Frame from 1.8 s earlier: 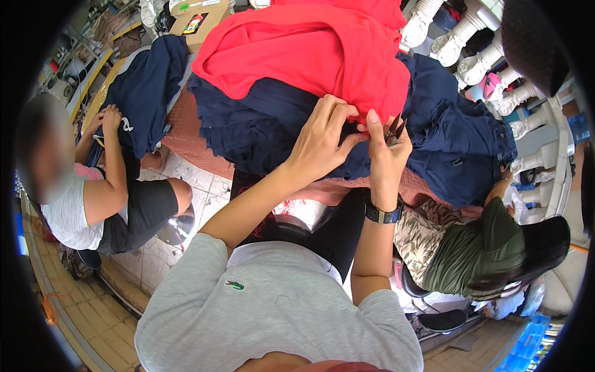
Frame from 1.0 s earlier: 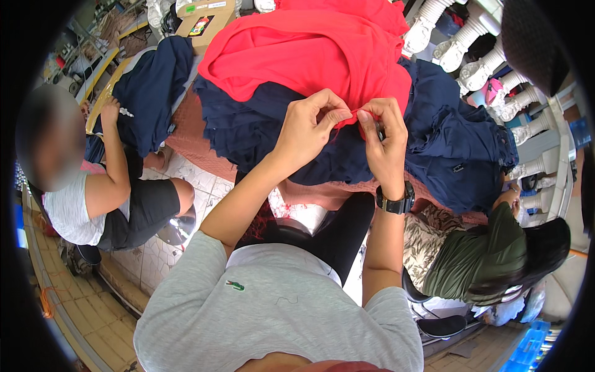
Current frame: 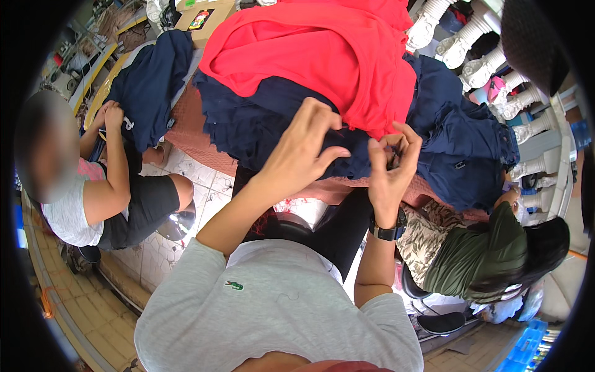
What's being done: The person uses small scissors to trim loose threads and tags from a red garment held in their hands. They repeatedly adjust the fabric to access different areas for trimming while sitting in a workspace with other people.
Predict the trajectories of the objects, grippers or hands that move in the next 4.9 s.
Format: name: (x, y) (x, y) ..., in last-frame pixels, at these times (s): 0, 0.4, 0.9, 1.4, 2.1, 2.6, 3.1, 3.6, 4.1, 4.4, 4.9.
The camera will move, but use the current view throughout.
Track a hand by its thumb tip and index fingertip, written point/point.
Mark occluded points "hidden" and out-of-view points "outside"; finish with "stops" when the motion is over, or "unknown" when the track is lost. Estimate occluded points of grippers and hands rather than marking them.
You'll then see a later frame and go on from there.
small black thread scissors: (391, 154) (389, 142) (383, 141) (343, 145) (355, 161) (388, 145) (387, 144) (394, 145) (384, 127) (389, 133) (360, 139)
left hand: (340, 151)/(337, 126) (343, 117)/(339, 109) (347, 113)/(345, 115) (338, 121)/(337, 123) (334, 127)/(336, 122) (336, 128)/(333, 127) (348, 129)/(346, 125) (339, 109)/(338, 111) (350, 103)/(351, 98) (356, 110)/(353, 111) (352, 119)/(349, 119)
right hand: (379, 137)/(383, 134) (374, 123)/(375, 125) (369, 123)/(370, 125) (354, 132)/(334, 149) (356, 139)/(350, 157) (376, 127)/(374, 146) (372, 128)/(366, 150) (369, 121)/(373, 118) (367, 106)/(371, 107) (378, 111)/(377, 120) (373, 123)/(348, 141)

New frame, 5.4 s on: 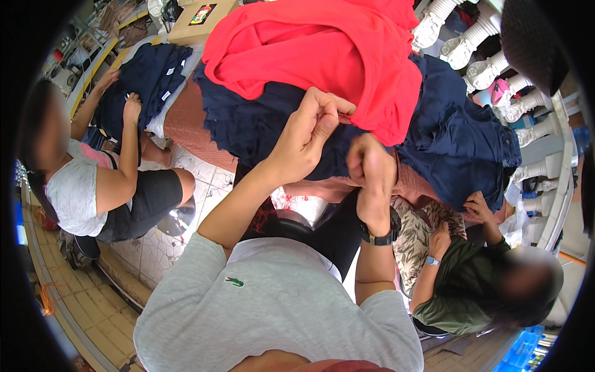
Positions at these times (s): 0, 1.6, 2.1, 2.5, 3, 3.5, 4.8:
small black thread scissors: hidden hidden (398, 144) (374, 142) (346, 140) (356, 167) (367, 144)
left hand: (345, 121)/(340, 109) (344, 122)/(339, 124) (344, 130)/(343, 110) (340, 124)/(339, 121) (341, 128)/(339, 127) (322, 131)/(324, 131) (358, 125)/(353, 128)
right hand: (366, 143)/(355, 156) (356, 134)/(365, 132) (376, 135)/(382, 118) (351, 146)/(350, 156) (354, 136)/(333, 145) (371, 142)/(349, 161) (375, 142)/(358, 149)

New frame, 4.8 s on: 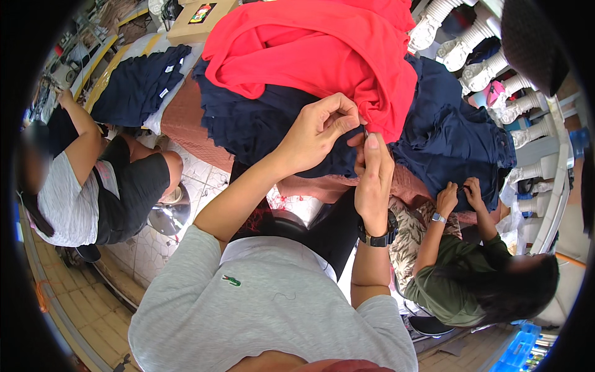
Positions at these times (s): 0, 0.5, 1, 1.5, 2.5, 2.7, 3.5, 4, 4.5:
red garment: (320, 50) (319, 51) (320, 49) (317, 47) (304, 41) (301, 39) (304, 44) (306, 57) (315, 55)
small black thread scissors: (365, 139) (376, 152) (403, 140) (402, 119) (398, 83) (401, 82) (316, 83) (386, 126) (249, 31)
left hand: (357, 121)/(352, 124) (347, 152)/(341, 148) (362, 116)/(361, 105) (316, 85)/(313, 58) (198, 54)/(187, 21) (198, 56)/(187, 22) (243, 110)/(247, 39) (219, 64)/(207, 42) (211, 30)/(211, 22)
right hand: (374, 137)/(356, 145) (387, 127)/(371, 155) (382, 128)/(384, 113) (423, 103)/(426, 106) (386, 79)/(388, 51) (386, 75)/(385, 45) (273, 81)/(287, 65) (348, 104)/(354, 97) (239, 50)/(245, 22)

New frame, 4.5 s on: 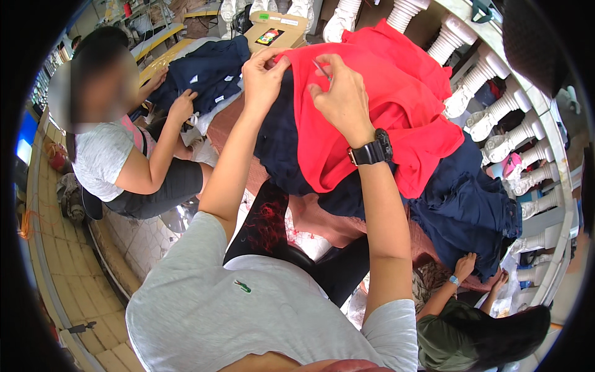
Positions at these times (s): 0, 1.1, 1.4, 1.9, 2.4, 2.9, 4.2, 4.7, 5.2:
red garment: (367, 107) (390, 104) (381, 119) (383, 116) stops
small black thread scissors: (324, 73) (494, 140) (459, 193) (411, 165) (425, 168) (417, 173) (421, 180) (389, 163) (411, 166)
left hand: (291, 58)/(292, 51) (329, 88)/(366, 70) (349, 146)/(363, 135) (372, 120)/(379, 116) (389, 134)/(388, 127) (391, 152)/(392, 135) (388, 152)/(386, 150) (387, 148)/(382, 147) (379, 156)/(373, 151)
right hand: (312, 85)/(322, 63) (480, 123)/(482, 123) (448, 176)/(452, 171) (397, 143)/(387, 151) (414, 147)/(412, 158) (405, 153)/(402, 159) (409, 162)/(405, 167) (397, 160)/(377, 175) (401, 145)/(401, 164)

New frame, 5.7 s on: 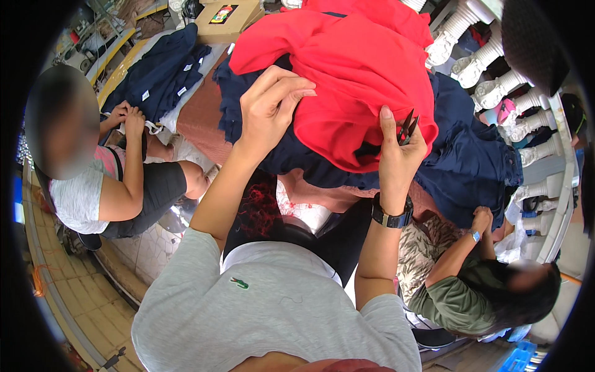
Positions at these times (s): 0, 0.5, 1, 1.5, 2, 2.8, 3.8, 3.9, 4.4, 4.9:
red garment: (349, 76) (347, 77) (352, 76) (354, 75) (352, 78) (346, 75) (357, 64) stops
small black thread scissors: (405, 130) (404, 135) (337, 145) (348, 136) (352, 148) (331, 138) (418, 117) (419, 119) (420, 120) (417, 105)
left hand: (307, 89)/(310, 82) (319, 97)/(322, 88) (328, 123)/(324, 123) (313, 108)/(317, 106) (340, 119)/(338, 124) (320, 134)/(316, 134) (381, 108)/(376, 94) (376, 105)/(371, 95) (376, 101)/(379, 92) (374, 91)/(372, 81)
right hand: (386, 109)/(386, 119) (384, 111)/(390, 127) (349, 126)/(329, 144) (360, 120)/(336, 141) (363, 134)/(338, 148) (336, 122)/(330, 156) (398, 96)/(396, 110) (397, 98)/(394, 111) (398, 99)/(396, 107) (392, 85)/(389, 91)

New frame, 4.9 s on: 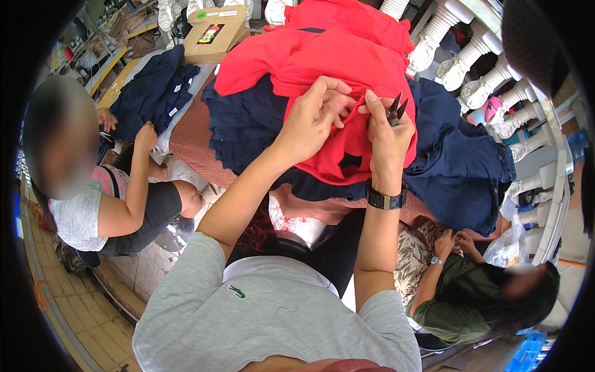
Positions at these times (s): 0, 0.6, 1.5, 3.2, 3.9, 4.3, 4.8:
small black thread scissors: (395, 113) (354, 127) hidden (403, 151) (366, 140) (345, 135) (351, 135)
left hand: (351, 103)/(349, 94) (348, 103)/(345, 107) (350, 113)/(348, 113) (347, 112)/(350, 110) (338, 108)/(338, 113) (337, 113)/(337, 117) (324, 123)/(323, 124)
right hand: (369, 95)/(367, 101) (364, 114)/(346, 138) (360, 112)/(351, 140) (374, 110)/(377, 112) (384, 130)/(360, 142) (356, 114)/(335, 144) (360, 109)/(346, 142)

